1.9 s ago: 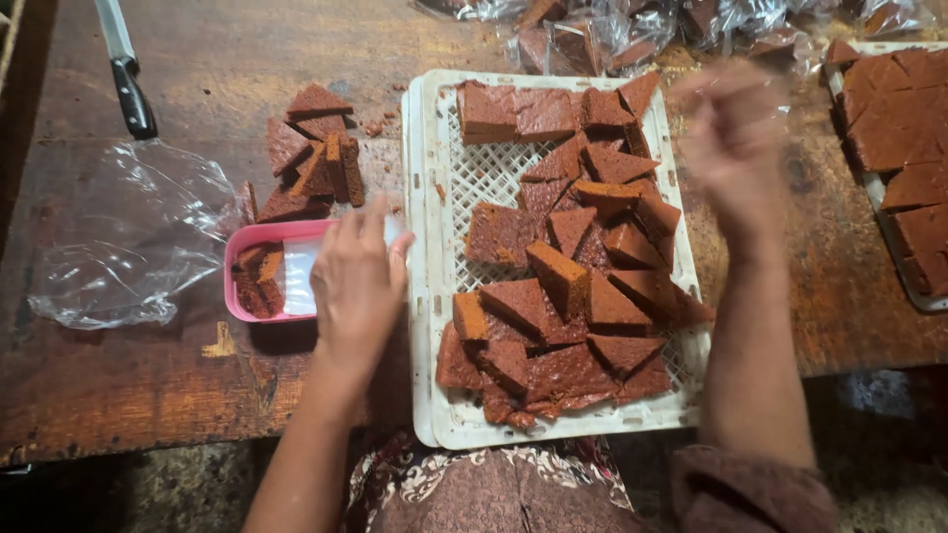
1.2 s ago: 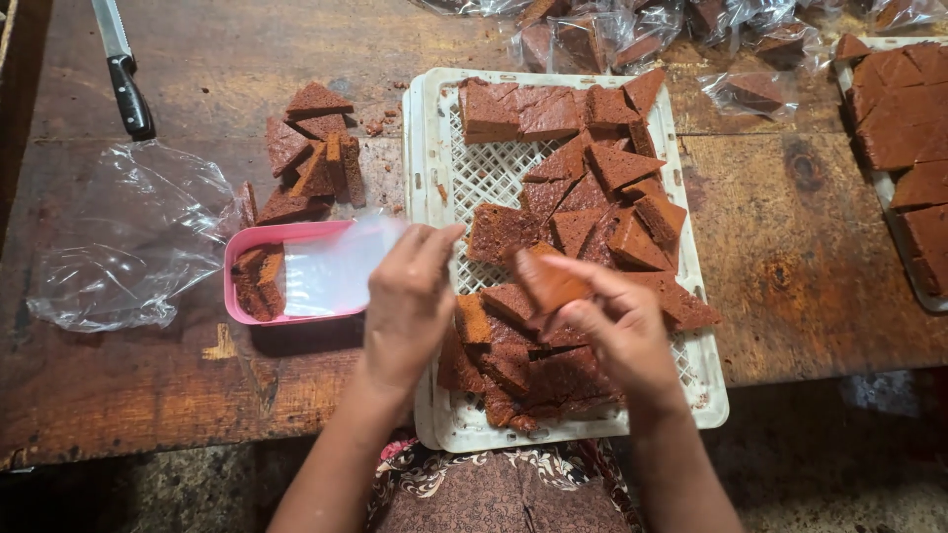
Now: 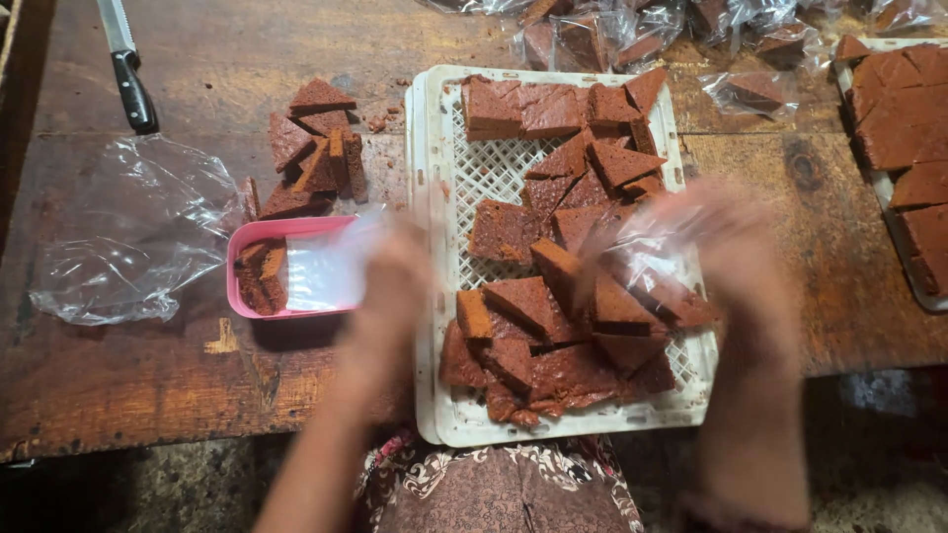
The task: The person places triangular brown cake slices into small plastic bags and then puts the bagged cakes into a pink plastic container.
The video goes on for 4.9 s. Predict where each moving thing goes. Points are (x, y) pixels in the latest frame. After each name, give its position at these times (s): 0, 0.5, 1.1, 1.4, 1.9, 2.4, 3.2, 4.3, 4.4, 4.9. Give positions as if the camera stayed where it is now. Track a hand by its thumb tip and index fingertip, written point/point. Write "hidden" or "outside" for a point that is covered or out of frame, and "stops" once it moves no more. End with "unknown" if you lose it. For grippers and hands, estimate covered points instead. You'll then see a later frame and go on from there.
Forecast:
small clear plastic bag: hidden (388, 275) (503, 309) (415, 297) (398, 223) (587, 244) hidden hidden hidden hidden
triangular brown cake slice: (668, 219) (668, 219) (668, 219) (658, 212) (584, 270) (555, 259) hidden hidden hidden hidden
triangular brown cake slice: hidden hidden hidden hidden hidden hidden hidden (574, 247) (581, 244) (521, 300)
small clear plastic bag: hidden hidden hidden hidden hidden hidden hidden (367, 243) (367, 243) (511, 292)
left hand: (426, 272)/(445, 240) (400, 194)/(469, 185) (456, 278)/(438, 215) (394, 240)/(379, 243) (427, 262)/(452, 223) (522, 306)/(552, 278) (363, 260)/(371, 251) (385, 267)/(379, 253) (367, 273)/(376, 252) (461, 281)/(479, 213)
right hand: (655, 247)/(694, 213) (509, 268)/(506, 188) (529, 298)/(527, 227) (616, 232)/(639, 187) (624, 281)/(639, 276) (639, 229)/(625, 230) (567, 255)/(576, 229) (575, 271)/(569, 231) (578, 263)/(587, 223) (543, 303)/(533, 259)

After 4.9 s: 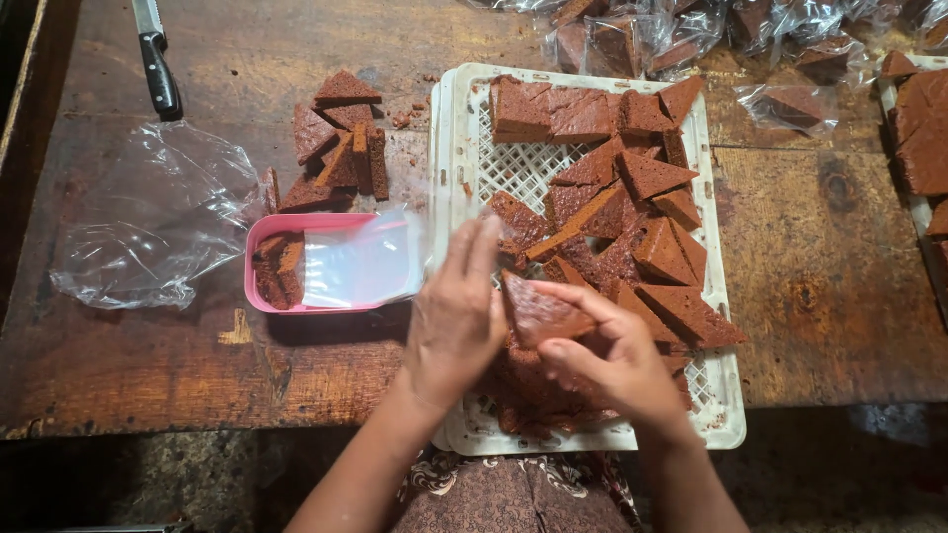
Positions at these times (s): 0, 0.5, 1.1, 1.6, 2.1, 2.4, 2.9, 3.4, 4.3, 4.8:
triangular brown cake slice: (541, 312) (808, 56) hidden hidden hidden hidden hidden hidden hidden hidden
small clear plastic bag: (530, 303) (808, 53) hidden hidden hidden hidden hidden hidden hidden hidden
triangular brown cake slice: (581, 225) (581, 225) (621, 255) (524, 302) (847, 77) hidden hidden hidden hidden hidden
small clear plastic bag: hidden hidden (398, 243) (412, 218) (847, 74) hidden hidden hidden hidden hidden
triangular brown cake slice: (579, 292) (579, 292) (579, 292) (579, 292) (579, 292) (586, 311) (558, 317) (578, 214) hidden hidden
small clear plastic bag: hidden hidden hidden hidden hidden (399, 245) (402, 217) (597, 243) hidden hidden
triangular brown cake slice: hidden (518, 223) (518, 223) (518, 223) (518, 223) (518, 223) (518, 223) (518, 223) (561, 217) (552, 285)
small clear plastic bag: hidden hidden hidden hidden hidden hidden hidden hidden (356, 269) (537, 279)
triangular brown cake slice: hidden (500, 239) (500, 239) (500, 239) (500, 239) (500, 239) (500, 239) (500, 239) (553, 243) (535, 242)
left hand: (479, 289)/(503, 220) (422, 255)/(411, 213) (384, 257)/(391, 245) (456, 300)/(486, 238) (430, 256)/(413, 204) (393, 261)/(396, 240) (437, 304)/(463, 241) (513, 321)/(553, 285) (363, 267)/(379, 254) (485, 295)/(524, 229)
right hand: (563, 318)/(555, 270) (744, 118)/(798, 98) (626, 271)/(649, 203) (534, 326)/(544, 278) (785, 124)/(829, 99) (571, 326)/(591, 292) (579, 342)/(563, 303) (630, 221)/(607, 205) (563, 233)/(580, 205) (541, 300)/(552, 257)

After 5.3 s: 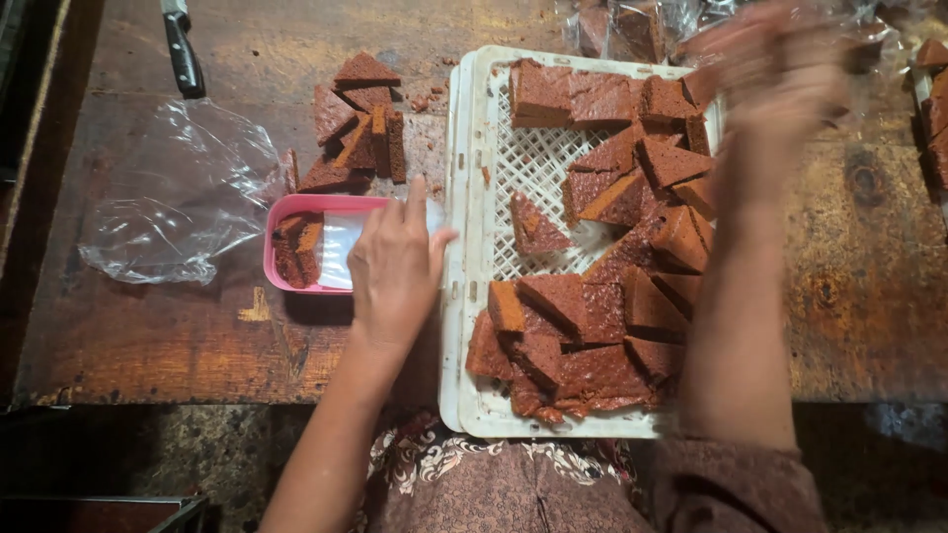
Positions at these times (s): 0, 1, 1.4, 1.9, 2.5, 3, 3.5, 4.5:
triangular brown cake slice: (535, 227) (536, 216) (837, 74) (821, 63) (805, 52) stops
small clear plastic bag: hidden (532, 217) (841, 70) hidden hidden hidden hidden hidden
triangular brown cake slice: (552, 299) (552, 299) (552, 299) (555, 288) (557, 283) (600, 238) (555, 275) (809, 49)
small clear plastic bag: hidden hidden hidden (405, 219) (414, 224) (397, 237) (425, 208) (809, 45)
left hand: (449, 238)/(424, 180) (531, 285)/(569, 258) (457, 233)/(426, 175) (407, 229)/(398, 214) (394, 212)/(398, 186) (385, 241)/(408, 223) (451, 254)/(489, 222) (437, 237)/(417, 191)
right hand: (714, 68)/(784, 35) (552, 273)/(563, 230) (849, 105)/(841, 51) (557, 317)/(560, 271) (560, 305)/(567, 273) (599, 265)/(577, 252) (582, 306)/(566, 251) (734, 83)/(862, 17)

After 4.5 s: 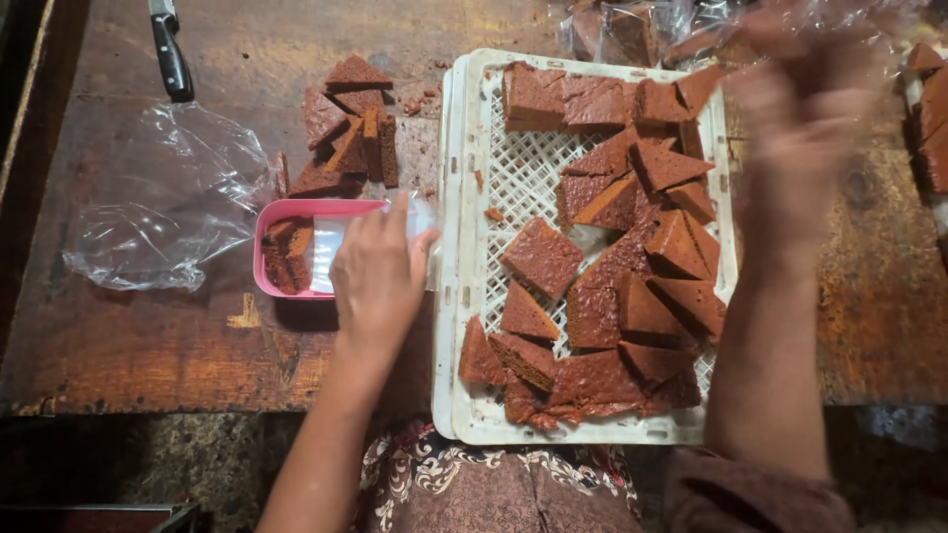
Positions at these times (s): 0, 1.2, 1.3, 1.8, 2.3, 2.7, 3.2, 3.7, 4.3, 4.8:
triangular brown cake slice: (551, 252) (574, 266) (577, 263) (520, 228) hidden hidden hidden hidden hidden hidden
small clear plastic bag: hidden (393, 230) (397, 227) (528, 241) hidden hidden hidden hidden hidden hidden
triangular brown cake slice: (530, 269) (530, 269) (530, 269) (534, 265) (536, 262) (540, 256) (516, 283) (797, 85) hidden hidden
small clear plastic bag: hidden hidden hidden hidden (403, 224) (402, 234) (508, 281) (804, 81) hidden hidden
triangular brown cake slice: (526, 314) (526, 314) (526, 314) (526, 314) (526, 314) (526, 314) (526, 314) (526, 314) (522, 290) (823, 61)
small clear plastic bag: hidden hidden hidden hidden hidden hidden hidden hidden (390, 187) (823, 53)
left hand: (430, 241)/(410, 195) (384, 259)/(396, 248) (386, 262)/(406, 253) (542, 314)/(568, 284) (393, 268)/(406, 231) (380, 248)/(391, 235) (468, 318)/(492, 231) (424, 254)/(409, 195) (420, 270)/(449, 207) (454, 271)/(455, 235)
right hand: (731, 86)/(862, 19) (568, 289)/(563, 256) (576, 293)/(570, 252) (536, 257)/(549, 232) (557, 260)/(569, 220) (551, 277)/(551, 238) (504, 305)/(506, 263) (740, 126)/(759, 157) (531, 328)/(520, 266) (706, 160)/(733, 124)

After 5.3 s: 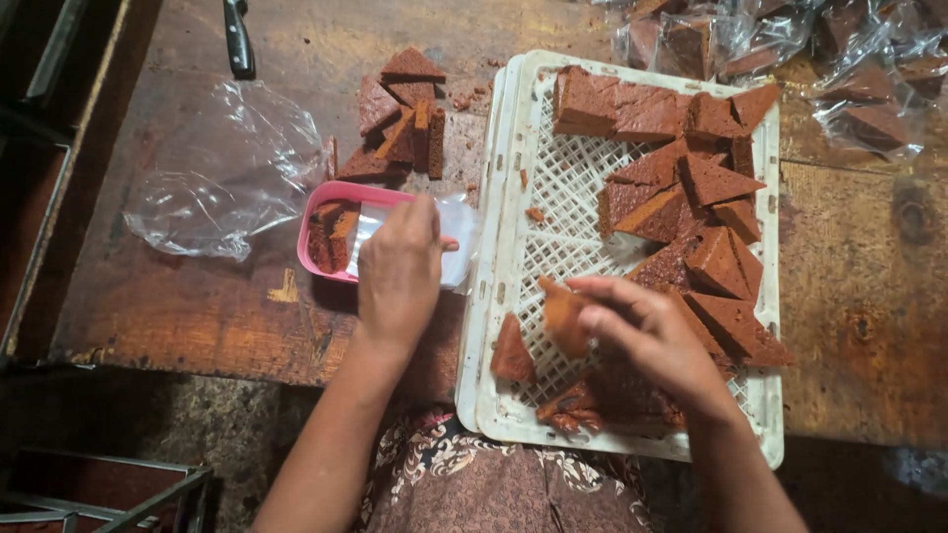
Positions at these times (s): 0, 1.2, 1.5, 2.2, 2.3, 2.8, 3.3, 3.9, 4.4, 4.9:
triangular brown cake slice: hidden (570, 314) (566, 317) (575, 259) (578, 259) (564, 266) (592, 262) (649, 243) (599, 247) hidden
small clear plastic bag: hidden hidden (461, 226) (461, 232) (462, 231) (472, 227) (461, 217) (468, 214) (620, 277) hidden
left hand: (448, 240)/(437, 237) (487, 224)/(478, 174) (439, 242)/(456, 222) (443, 234)/(464, 220) (442, 236)/(464, 219) (464, 238)/(488, 221) (479, 240)/(492, 207) (523, 260)/(554, 204) (601, 331)/(630, 324) (435, 248)/(448, 227)
right hand: (580, 324)/(568, 288) outside (602, 314)/(539, 287) (617, 270)/(590, 258) (623, 262)/(606, 252) (582, 275)/(592, 270) (880, 390)/(892, 309) (631, 261)/(657, 238) (651, 243)/(685, 209) (502, 370)/(526, 327)

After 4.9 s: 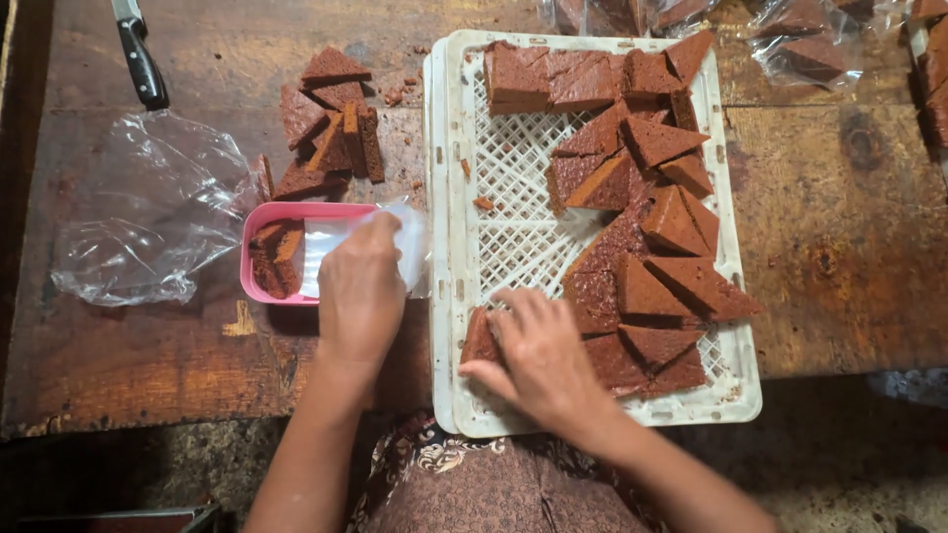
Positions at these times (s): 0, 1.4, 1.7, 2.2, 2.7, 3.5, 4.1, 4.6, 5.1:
triangular brown cake slice: (603, 184) (606, 193) (650, 207) (533, 301) (743, 47) hidden hidden hidden hidden
small clear plastic bag: hidden (401, 244) (391, 251) (523, 296) (743, 40) hidden hidden hidden hidden
triangular brown cake slice: (569, 176) (569, 176) (569, 176) (569, 176) (569, 176) (520, 279) hidden hidden hidden
triangular brown cake slice: (592, 135) (592, 135) (592, 135) (592, 135) (592, 135) (592, 135) (578, 156) (525, 258) (662, 61)
small clear plastic bag: hidden hidden hidden hidden hidden hidden (403, 232) (388, 196) (654, 54)
left hand: (385, 260)/(394, 237) (390, 274)/(395, 206) (392, 246)/(384, 240) (472, 288)/(504, 232) (409, 253)/(402, 204) (458, 278)/(489, 217) (376, 271)/(396, 215) (411, 273)/(438, 228) (456, 284)/(491, 242)
right hand: (472, 373)/(491, 325) (580, 234)/(576, 181) (661, 184)/(686, 181) (529, 335)/(525, 284) (692, 72)/(851, 1) (531, 302)/(524, 254) (607, 138)/(578, 124) (542, 282)/(515, 241) (663, 51)/outside

